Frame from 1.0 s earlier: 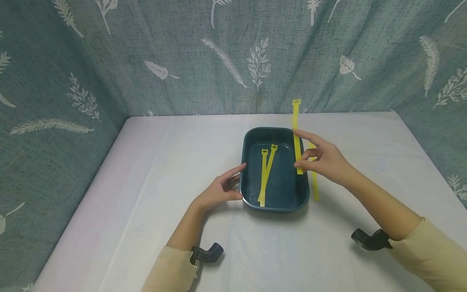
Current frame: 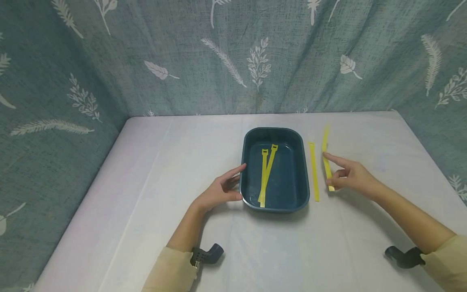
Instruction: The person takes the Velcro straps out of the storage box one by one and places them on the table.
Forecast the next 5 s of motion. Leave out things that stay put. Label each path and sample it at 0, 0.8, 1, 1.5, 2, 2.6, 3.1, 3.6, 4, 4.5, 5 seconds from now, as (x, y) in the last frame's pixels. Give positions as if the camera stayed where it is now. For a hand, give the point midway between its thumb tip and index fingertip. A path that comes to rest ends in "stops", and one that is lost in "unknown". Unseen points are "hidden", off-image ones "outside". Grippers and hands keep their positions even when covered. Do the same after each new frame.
yellow Velcro strap: (326, 161) (329, 170) (327, 171) stops
right hand: (318, 168) (321, 178) (319, 180) (318, 181) (319, 166) (300, 147) (283, 135) (264, 129) (255, 133) (252, 145) (257, 154)

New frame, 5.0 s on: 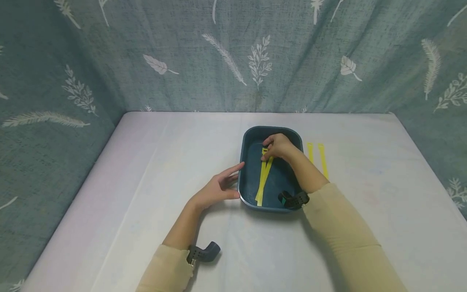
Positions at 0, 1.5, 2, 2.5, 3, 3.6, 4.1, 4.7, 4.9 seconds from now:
yellow Velcro strap: (262, 176) (255, 168) (255, 164) (256, 162) (256, 161) (251, 160) (258, 158) stops
yellow Velcro strap: (266, 172) (259, 167) (259, 164) (260, 161) (260, 161) (256, 159) (262, 157) (261, 160) (262, 161)
right hand: (256, 153) (248, 143) (250, 135) (245, 140) (245, 141) (239, 143) (245, 146) (247, 152) (246, 155)

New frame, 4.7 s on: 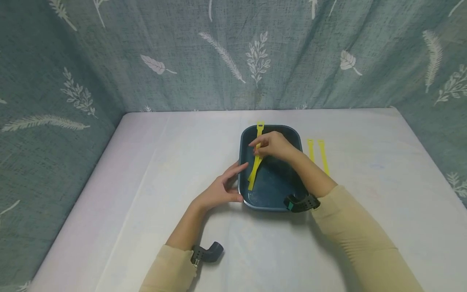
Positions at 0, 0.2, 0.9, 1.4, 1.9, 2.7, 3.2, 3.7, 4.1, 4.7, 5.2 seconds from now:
yellow Velcro strap: (257, 157) (257, 159) (253, 163) (251, 163) (253, 166) (255, 162) (254, 162) (254, 161) stops
right hand: (246, 150) (246, 154) (246, 159) (244, 160) (245, 163) (246, 168) (246, 169) (245, 167) (246, 160) (244, 164) (242, 164)

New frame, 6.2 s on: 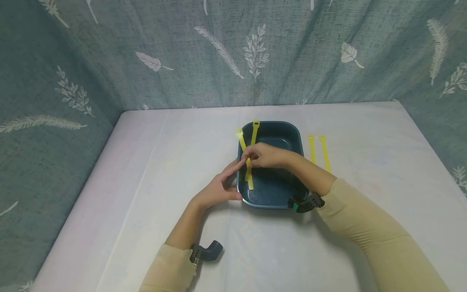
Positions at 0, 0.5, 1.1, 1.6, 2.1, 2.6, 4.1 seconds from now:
yellow Velcro strap: (252, 150) (253, 149) (247, 151) (246, 151) (247, 152) (251, 148) (266, 154)

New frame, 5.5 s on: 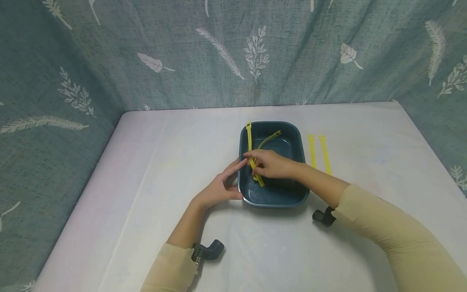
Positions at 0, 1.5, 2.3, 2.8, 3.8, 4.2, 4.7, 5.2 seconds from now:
yellow Velcro strap: (251, 157) (262, 144) (293, 126) (321, 124) (345, 153) (343, 161) (340, 164) (338, 164)
yellow Velcro strap: (258, 149) (275, 152) stops
right hand: (242, 164) (250, 138) (280, 124) (307, 129) (332, 153) (332, 154) (327, 159) (326, 161)

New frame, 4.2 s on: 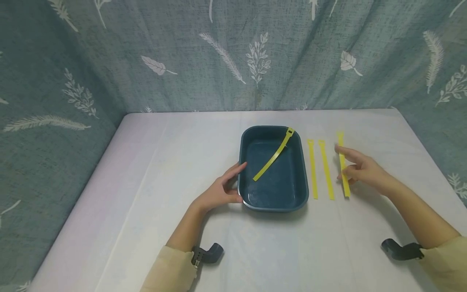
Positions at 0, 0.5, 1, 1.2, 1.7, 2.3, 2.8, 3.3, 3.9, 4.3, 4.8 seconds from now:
right hand: (332, 159) (327, 164) (326, 166) (326, 165) (329, 164) (328, 167) (329, 167) (329, 154) (322, 136) (307, 132) (287, 139)

